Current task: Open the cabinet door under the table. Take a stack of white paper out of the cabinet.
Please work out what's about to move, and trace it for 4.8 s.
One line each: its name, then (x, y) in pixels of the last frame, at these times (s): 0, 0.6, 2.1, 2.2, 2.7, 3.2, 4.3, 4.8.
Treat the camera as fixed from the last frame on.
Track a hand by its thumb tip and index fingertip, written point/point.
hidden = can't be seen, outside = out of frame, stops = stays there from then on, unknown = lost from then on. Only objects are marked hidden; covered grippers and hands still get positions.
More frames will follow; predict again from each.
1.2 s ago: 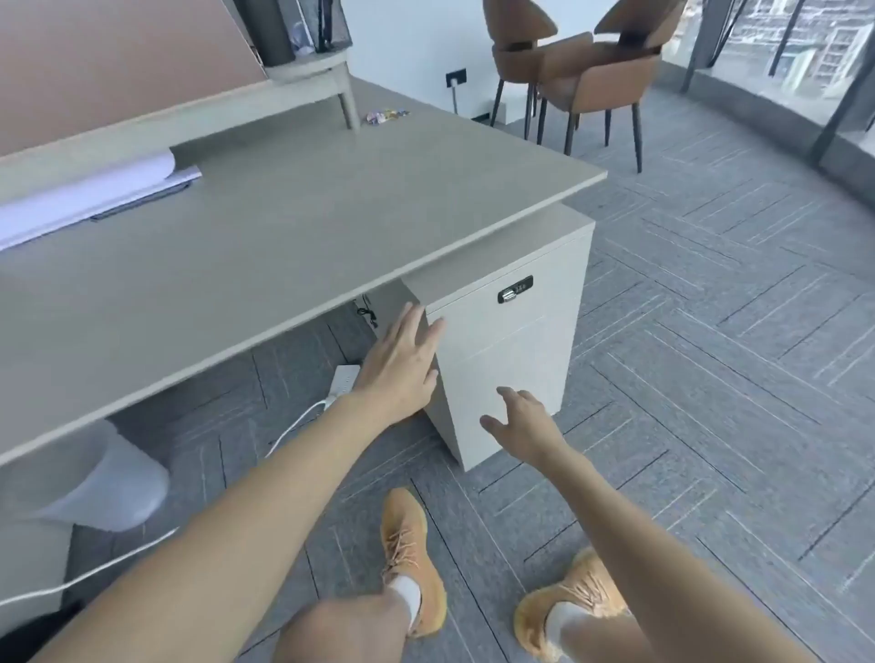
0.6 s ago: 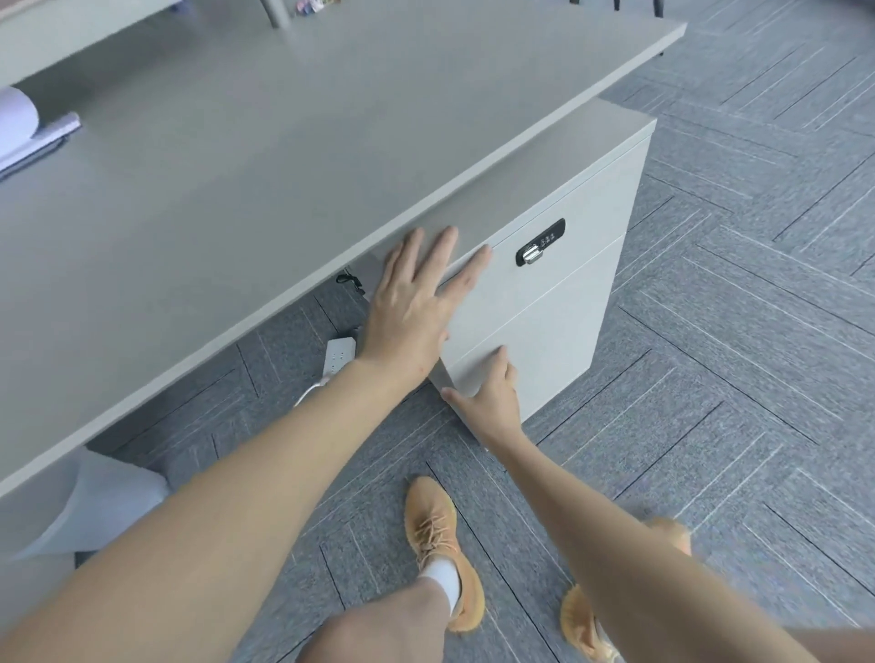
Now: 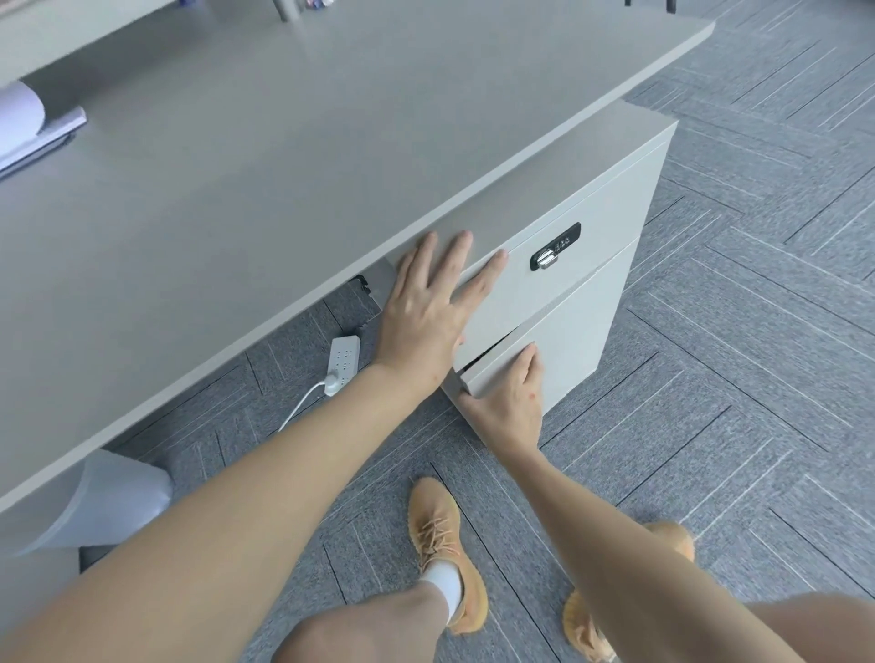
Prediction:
grey hinged cabinet door: (551, 342) (593, 366) (706, 358) (709, 356) (729, 352) stops
stack of white paper: hidden (505, 377) (505, 377) (505, 377) (505, 377) (505, 377) (518, 394) (525, 400)
left hand: (450, 337)/(490, 252) (438, 337)/(494, 244) (476, 344)/(487, 263) (497, 345)/(495, 270) (547, 419)/(537, 392) (517, 396)/(494, 400) (527, 429)/(510, 450) (524, 424)/(524, 430)
right hand: (452, 386)/(532, 345) (569, 457)/(596, 374) (740, 392)/(784, 320) (724, 388)/(765, 325) (578, 376)/(599, 352) (539, 373)/(556, 365) (563, 397)/(573, 397) (567, 395)/(574, 402)

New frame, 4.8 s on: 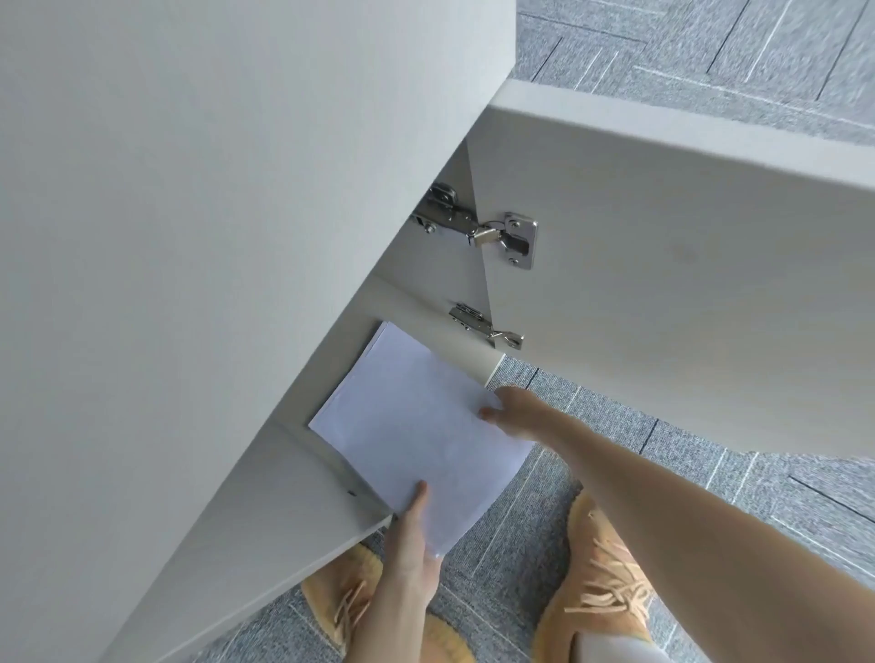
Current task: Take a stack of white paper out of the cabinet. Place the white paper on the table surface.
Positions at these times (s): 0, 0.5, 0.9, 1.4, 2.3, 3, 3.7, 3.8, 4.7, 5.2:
stack of white paper: (421, 433) (481, 510) outside hidden hidden hidden hidden hidden hidden hidden
left hand: (427, 481)/(433, 480) (473, 575)/(451, 554) outside unknown
right hand: (480, 407)/(494, 407) (566, 475)/(571, 473) unknown

